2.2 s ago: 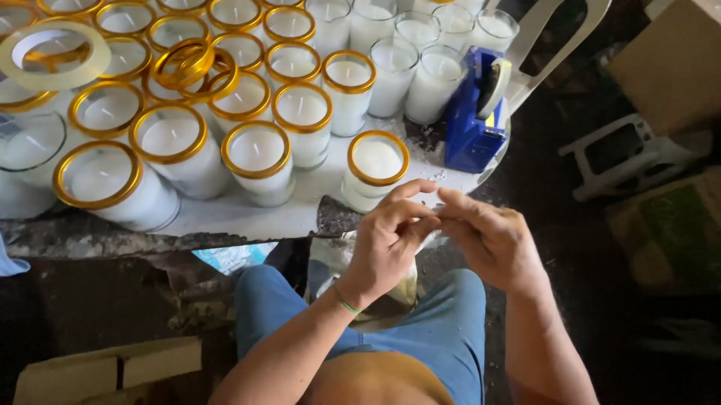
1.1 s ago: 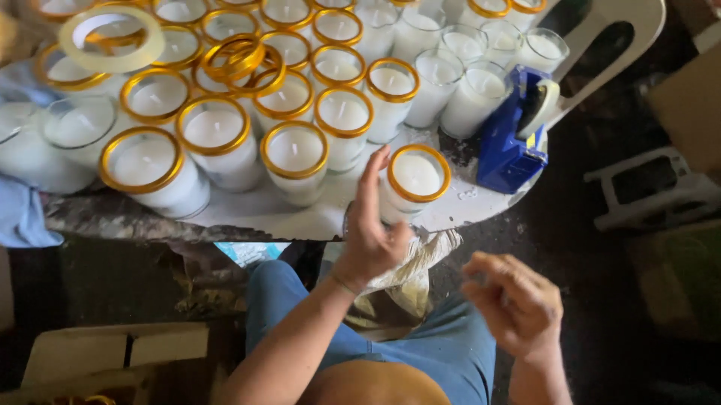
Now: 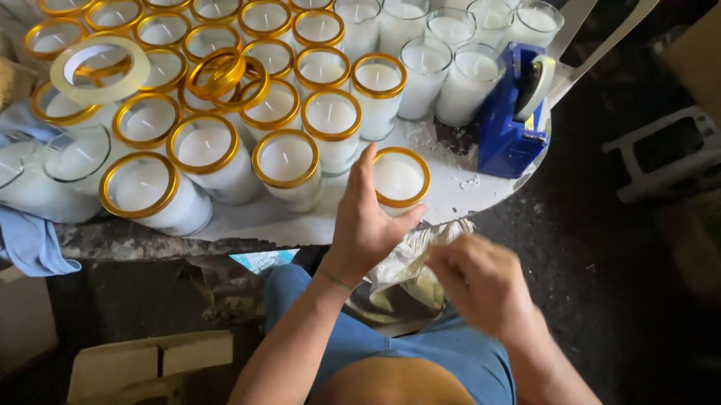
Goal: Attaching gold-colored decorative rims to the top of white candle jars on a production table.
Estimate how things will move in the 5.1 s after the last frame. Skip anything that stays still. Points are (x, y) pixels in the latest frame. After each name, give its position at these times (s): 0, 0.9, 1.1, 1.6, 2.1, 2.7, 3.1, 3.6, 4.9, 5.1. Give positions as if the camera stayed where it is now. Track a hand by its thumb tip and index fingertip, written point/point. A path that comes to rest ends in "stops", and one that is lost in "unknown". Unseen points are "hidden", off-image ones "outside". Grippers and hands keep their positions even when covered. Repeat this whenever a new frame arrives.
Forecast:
white candle jar with gold rim: (395, 183) (393, 186) (394, 187) (384, 177) (391, 140) (374, 106) stops
white candle glass jar: (422, 77) (422, 77) (422, 77) (422, 77) (422, 77) (422, 77) (417, 73) (427, 143) (417, 181) (417, 181)
gold rim ring: (215, 73) (215, 73) (215, 73) (215, 73) (215, 73) (215, 73) (215, 73) (215, 73) (204, 53) (259, 93)
left hand: (424, 209)/(374, 142) (416, 214)/(380, 141) (411, 220)/(386, 143) (401, 211)/(363, 154) (376, 201)/(358, 161) (381, 202)/(362, 171) (382, 205)/(365, 172) (385, 203)/(366, 172) (201, 72)/(202, 71) (271, 121)/(286, 107)
right hand: (431, 257)/(433, 262) (449, 209)/(445, 204) (429, 183)/(442, 167) (415, 163)/(410, 154) (395, 159)/(416, 114) (386, 126)/(409, 84) (416, 95)/(424, 69) (450, 159)/(451, 144) (450, 231)/(451, 205) (453, 234)/(453, 206)

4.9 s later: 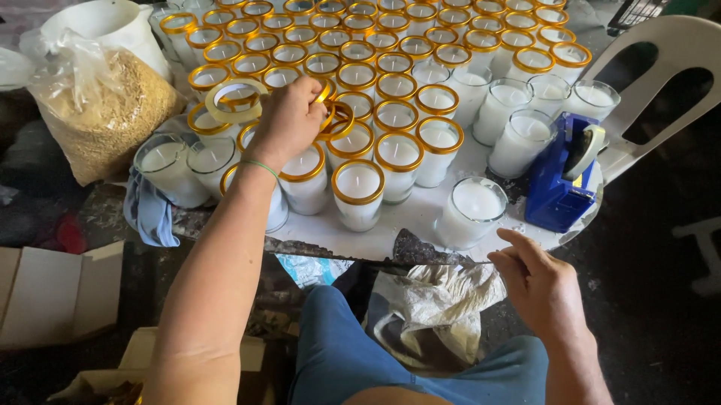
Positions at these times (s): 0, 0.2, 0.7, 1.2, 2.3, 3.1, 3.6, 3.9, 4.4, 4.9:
white candle glass jar: (470, 211) (470, 211) (473, 210) (455, 265) (460, 229) (476, 228) (493, 218) (492, 213) (491, 213) (486, 205)
gold rim ring: (317, 92) (357, 123) (509, 306) (543, 262) (553, 205) (539, 209) (542, 203) (504, 208) (500, 210) (493, 196)
left hand: (314, 105)/(315, 105) (364, 142)/(378, 133) (481, 253)/(448, 188) (432, 245)/(464, 249) (430, 198)/(467, 210) (458, 201)/(484, 215) (517, 259)/(485, 188) (511, 241)/(483, 178) (511, 239)/(492, 181) (501, 226)/(482, 168)
right hand: (496, 259)/(500, 236) (499, 258)/(502, 233) (522, 292)/(518, 271) (541, 283)/(580, 246) (531, 225)/(601, 197) (529, 204)/(538, 208) (556, 183)/(552, 174) (523, 189)/(515, 182) (520, 190)/(511, 183) (504, 218)/(520, 186)

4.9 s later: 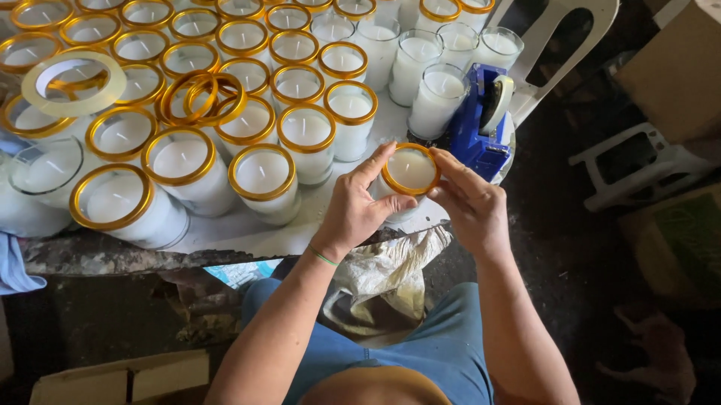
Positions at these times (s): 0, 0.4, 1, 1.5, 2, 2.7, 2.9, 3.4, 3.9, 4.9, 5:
left hand: (421, 202)/(394, 141) (422, 200)/(395, 142) (423, 197)/(396, 143) (425, 201)/(400, 144) (434, 202)/(398, 143) (466, 253)/(460, 223) (484, 252)/(480, 247) (481, 235)/(493, 226) (464, 256)/(461, 220) (370, 174)/(378, 178) (379, 169)/(384, 170)
right hand: (423, 192)/(434, 155) (423, 191)/(434, 153) (387, 191)/(391, 164) (454, 144)/(452, 122) (412, 175)/(401, 152) (499, 133)/(515, 117) (527, 178)/(552, 165) (501, 187)/(512, 172) (492, 189)/(493, 156) (498, 244)/(508, 222) (496, 240)/(504, 217)

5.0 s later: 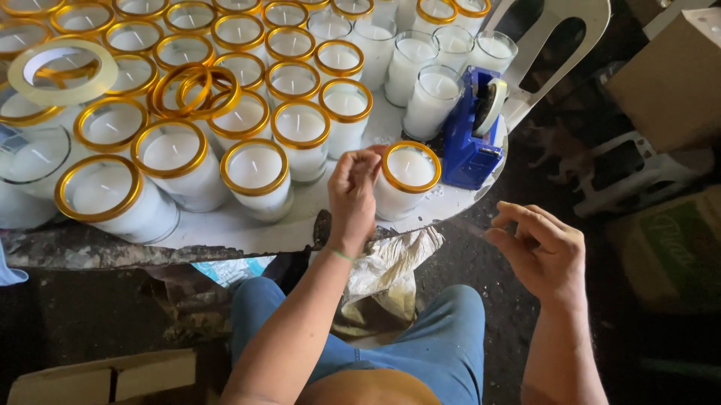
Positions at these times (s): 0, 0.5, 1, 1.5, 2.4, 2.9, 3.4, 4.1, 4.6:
white candle glass jar: (404, 180) (409, 173) (408, 173) (409, 173) (405, 184) (390, 183) (388, 193) (391, 205) (393, 183)
gold rim ring: (411, 166) (411, 164) (412, 164) (413, 164) (407, 171) (392, 177) (388, 190) (391, 201) (394, 175)
left hand: (376, 160)/(380, 161) (440, 186)/(393, 131) (439, 184)/(397, 131) (438, 185)/(400, 131) (419, 207)/(404, 125) (411, 216)/(389, 140) (410, 217)/(409, 164) (392, 258)/(436, 140) (417, 207)/(383, 143)
right hand: (488, 233)/(496, 209) (473, 242)/(475, 224) (471, 245)/(473, 222) (467, 247)/(470, 224) (435, 175)/(432, 140) (444, 229)/(438, 225) (406, 208)/(408, 195) (411, 219)/(404, 125) (424, 174)/(417, 151)

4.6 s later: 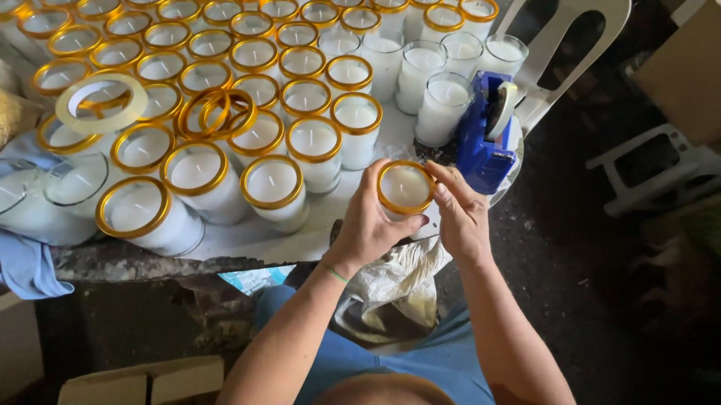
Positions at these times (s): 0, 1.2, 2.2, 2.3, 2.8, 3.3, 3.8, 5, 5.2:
white candle glass jar: (403, 195) (369, 160) stops
white candle glass jar: (443, 109) (441, 110) (416, 183) (412, 190) (402, 202) (360, 190) (421, 200) (398, 259) (393, 262)
gold rim ring: (404, 187) (372, 148) stops
gold rim ring: (205, 115) (205, 115) (205, 115) (205, 115) (205, 115) (200, 105) (508, 201) (434, 202) (415, 249)
left hand: (428, 218)/(393, 156) (386, 220)/(388, 208) (376, 204)/(386, 199) (377, 204)/(387, 199) (364, 219)/(372, 192) (361, 223)/(377, 205) (433, 240)/(389, 189) (376, 240)/(399, 241) (362, 240)/(403, 244)
right hand: (433, 185)/(426, 162) (429, 134)/(435, 113) (426, 194)/(432, 191) (423, 204)/(429, 204) (354, 174)/(349, 167) (225, 104)/(203, 110) (537, 225)/(552, 198) (418, 259)/(440, 245) (426, 220)/(446, 210)

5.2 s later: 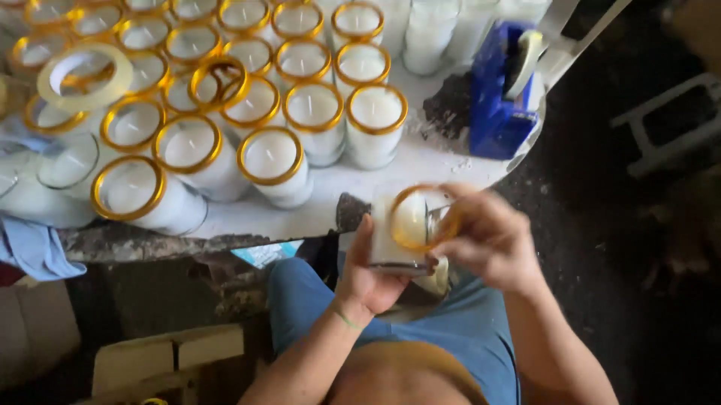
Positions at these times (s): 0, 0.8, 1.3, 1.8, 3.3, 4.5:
white candle glass jar: (400, 233) (395, 220) (398, 221) (388, 235) (388, 231) (391, 227)
gold rim ring: (424, 218) (453, 176) (444, 187) (425, 217) (400, 224) (423, 203)
left hand: (366, 210)/(411, 213) (363, 204)/(404, 209) (362, 201)/(406, 209) (354, 220)/(395, 224) (351, 219)/(396, 219) (357, 213)/(398, 215)
right hand: (435, 187)/(456, 175) (455, 206)/(488, 155) (445, 207)/(467, 175) (444, 208)/(464, 177) (423, 245)/(422, 194) (424, 238)/(450, 178)

